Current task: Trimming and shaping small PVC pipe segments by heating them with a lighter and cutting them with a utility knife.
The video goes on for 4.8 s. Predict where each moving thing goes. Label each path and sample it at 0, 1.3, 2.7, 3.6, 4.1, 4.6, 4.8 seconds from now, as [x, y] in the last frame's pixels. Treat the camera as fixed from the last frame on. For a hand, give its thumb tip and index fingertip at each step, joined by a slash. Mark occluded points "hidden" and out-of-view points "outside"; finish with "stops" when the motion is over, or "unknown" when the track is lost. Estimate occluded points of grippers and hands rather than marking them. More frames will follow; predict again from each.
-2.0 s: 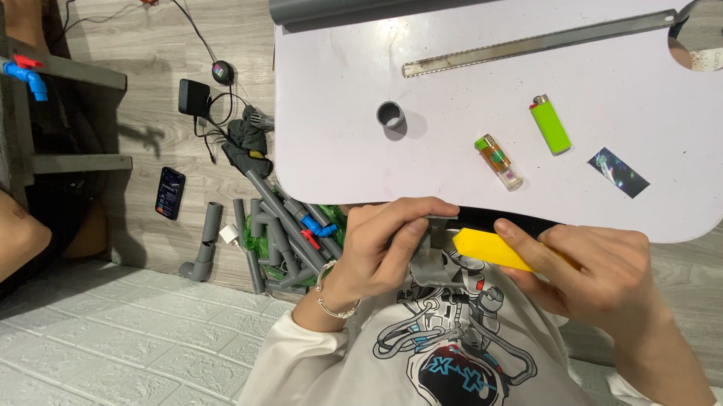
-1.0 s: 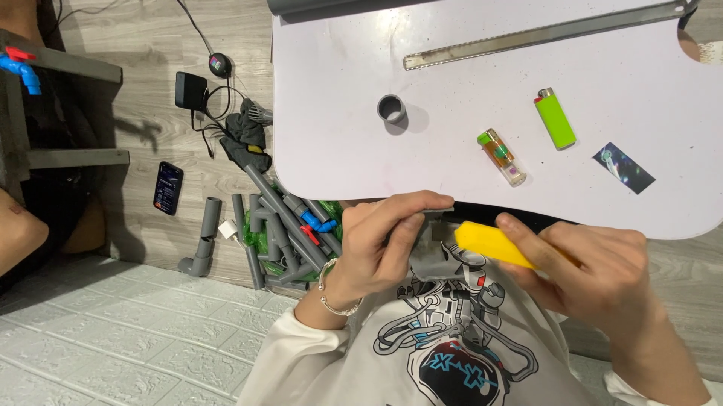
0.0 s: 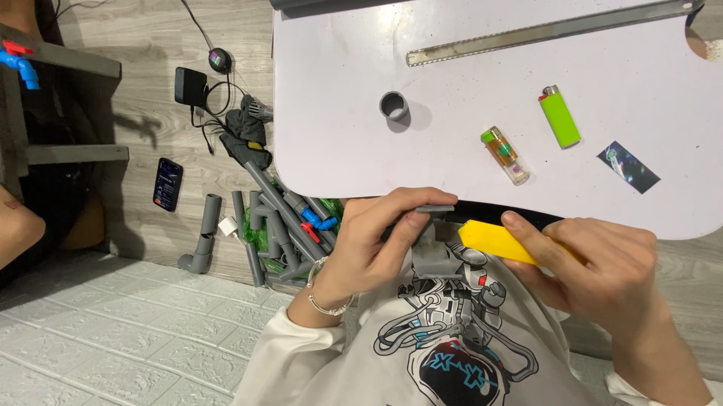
curved gray PVC strip: [435, 240] [436, 252] [444, 252] [444, 252] [447, 250] [449, 255] [450, 256]
left hand: [424, 218]/[447, 201] [441, 253]/[459, 212] [454, 259]/[479, 196] [451, 246]/[478, 205] [456, 254]/[480, 198] [459, 260]/[485, 201] [461, 260]/[487, 204]
right hand: [505, 252]/[510, 219] [505, 259]/[499, 223] [516, 261]/[503, 225] [509, 256]/[504, 224] [515, 257]/[502, 223] [517, 264]/[505, 229] [520, 263]/[505, 230]

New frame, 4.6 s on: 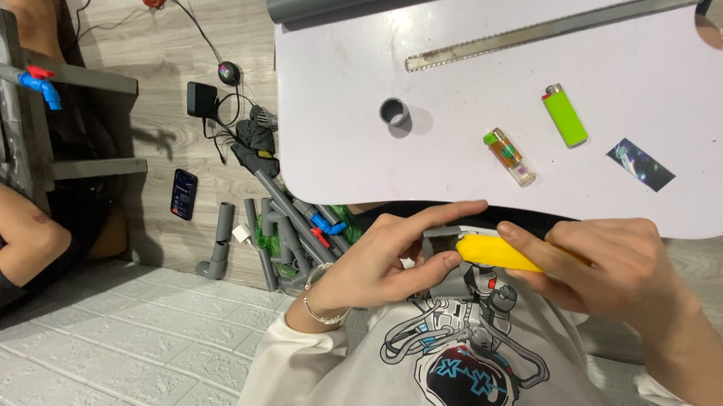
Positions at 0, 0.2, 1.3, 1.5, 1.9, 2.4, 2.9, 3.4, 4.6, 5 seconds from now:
yellow utility knife: [511, 253] [512, 254] [521, 255] [521, 253] [517, 251] [525, 252] [519, 250] [543, 253] [627, 186] [692, 137]
curved gray PVC strip: [444, 259] [446, 260] [441, 255] [441, 252] [441, 251] [440, 255] [441, 253] [442, 263] [413, 236] [401, 248]
left hand: [454, 264]/[479, 204] [457, 264]/[482, 207] [458, 263]/[473, 213] [458, 255]/[471, 214] [455, 247]/[469, 214] [460, 262]/[475, 210] [455, 247]/[473, 212] [460, 277]/[469, 201] [414, 207]/[436, 241] [410, 229]/[412, 261]
right hand: [519, 266]/[504, 231] [523, 266]/[506, 232] [534, 266]/[520, 229] [532, 260]/[520, 223] [526, 260]/[522, 220] [530, 264]/[520, 227] [526, 256]/[526, 221] [541, 257]/[545, 225] [622, 192]/[651, 153] [683, 158]/[705, 145]

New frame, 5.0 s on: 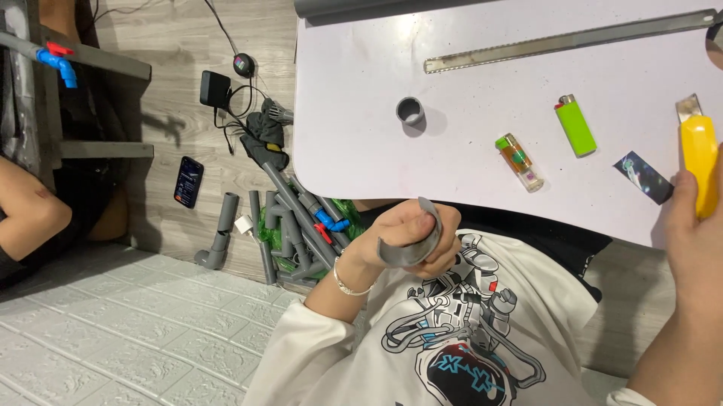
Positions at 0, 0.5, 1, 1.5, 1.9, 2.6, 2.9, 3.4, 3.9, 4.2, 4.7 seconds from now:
curved gray PVC strip: [418, 239] [447, 199] [459, 211] [427, 170] [398, 166] [400, 165] [400, 167] [389, 168] [431, 162] [426, 162] [435, 163]
short gray PVC pipe segment: [410, 112] [410, 112] [410, 112] [410, 112] [409, 111] [426, 159] [427, 160] [426, 163] [414, 162] [406, 160] [414, 166]
left hand: [430, 220]/[428, 253] [436, 181]/[454, 186] [454, 211]/[457, 181] [418, 192]/[415, 154] [390, 179]/[387, 150] [404, 173]/[399, 149] [405, 173]/[399, 148] [400, 183]/[389, 144] [414, 177]/[415, 157] [414, 174]/[413, 163] [422, 181]/[419, 144]
right hand: [690, 175]/[711, 164] [626, 194]/[648, 148] [475, 198]/[478, 183] [459, 178]/[453, 154] [409, 124]/[394, 94] [419, 171]/[406, 146] [423, 172]/[409, 146] [424, 176]/[410, 148] [430, 176]/[424, 136] [425, 175]/[426, 149] [434, 176]/[437, 154]

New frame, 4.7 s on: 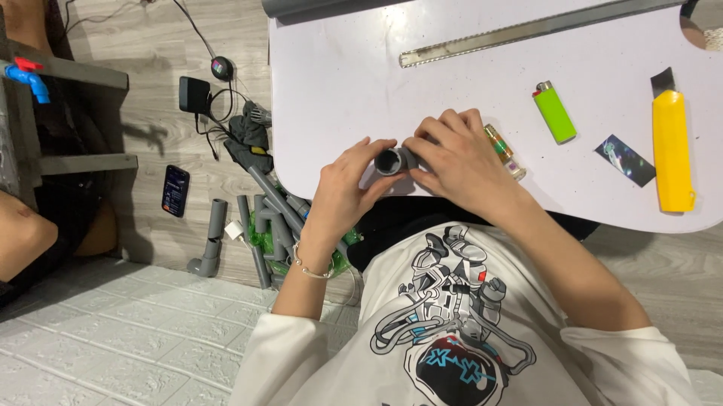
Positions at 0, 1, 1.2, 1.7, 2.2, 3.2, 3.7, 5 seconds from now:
curved gray PVC strip: [410, 158] [384, 159] [379, 159] [379, 156] [375, 152] [400, 155] [410, 157] [383, 171]
green lighter: [554, 112] [554, 112] [554, 112] [554, 112] [554, 112] [554, 112] [559, 122] [455, 156]
left hand: [397, 177]/[391, 141] [398, 175]/[390, 151] [400, 168]/[390, 149] [403, 161]/[388, 151] [400, 163]/[389, 151] [408, 173]/[402, 139] [415, 181]/[407, 141] [408, 173]/[394, 141]
right hand: [410, 171]/[412, 149] [323, 103]/[322, 55] [345, 90]/[341, 58] [343, 89]/[343, 74] [344, 86]/[341, 56] [404, 84]/[402, 33] [541, 120]/[554, 96] [441, 158]/[444, 136]

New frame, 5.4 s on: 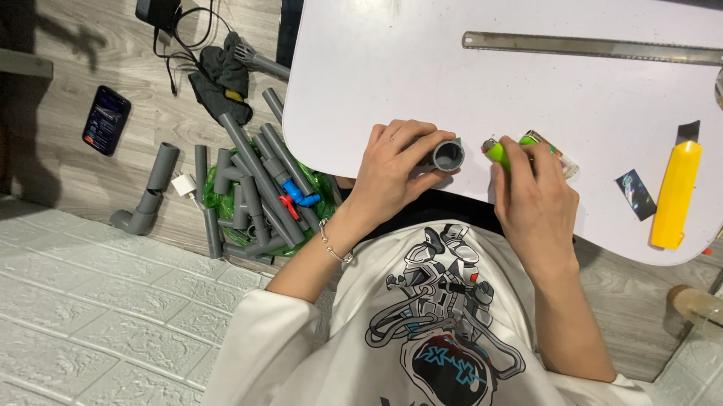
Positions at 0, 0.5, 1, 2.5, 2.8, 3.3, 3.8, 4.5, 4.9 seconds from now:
curved gray PVC strip: [432, 162] [458, 159] [462, 162] [516, 186] [521, 191] [520, 191] [526, 193] [538, 189] [537, 188]
short gray PVC pipe segment: [447, 156] [448, 160] [446, 160] [489, 162] [496, 165] [493, 166] [497, 169] stops
green lighter: [499, 156] [512, 179] [510, 194] [572, 224] [571, 229] [566, 230] [564, 231] [570, 232] [580, 231]
left hand: [453, 169]/[454, 132] [446, 179]/[457, 140] [446, 182]/[455, 143] [503, 177]/[511, 171] [510, 183]/[516, 178] [505, 190]/[509, 180] [510, 194]/[516, 182] [518, 196]/[521, 187] [521, 202]/[524, 179]
right hand: [498, 161]/[503, 139] [501, 186]/[504, 154] [508, 197]/[499, 174] [561, 206]/[566, 185] [558, 209]/[559, 188] [549, 209]/[562, 199] [545, 212]/[561, 200] [551, 211]/[566, 198] [558, 207]/[572, 201]

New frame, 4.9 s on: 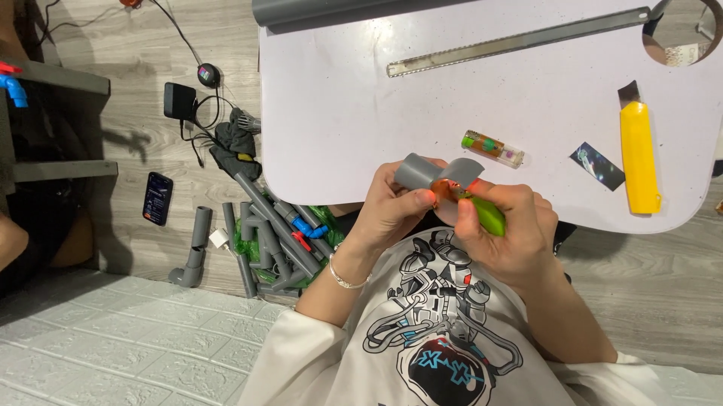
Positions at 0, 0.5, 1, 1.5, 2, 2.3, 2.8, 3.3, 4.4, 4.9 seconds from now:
curved gray PVC strip: [453, 180] [453, 183] [457, 181] [459, 181] [459, 182] [447, 175] [412, 143] [404, 144] [397, 149] [396, 147]
short gray PVC pipe segment: [417, 173] [418, 174] [420, 172] [422, 173] [422, 173] [408, 167] [395, 147] [415, 136] hidden hidden
green lighter: [482, 212] [482, 212] [482, 212] [485, 213] [486, 217] [566, 170] [547, 116] stops
left hand: [436, 196]/[445, 174] [436, 196]/[446, 175] [436, 194]/[444, 174] [440, 192]/[445, 178] [445, 191]/[448, 177] [426, 192]/[436, 159] [407, 163]/[401, 128] [412, 158]/[405, 128] [419, 155]/[412, 138] [419, 153]/[413, 141]
right hand: [457, 194]/[469, 186] [461, 195]/[471, 191] [461, 195]/[472, 196] [464, 194]/[475, 195] [466, 196]/[477, 195] [554, 162]/[569, 131] [471, 149]/[470, 114] [412, 149]/[405, 119] [352, 79]/[356, 58] [354, 79]/[358, 59]

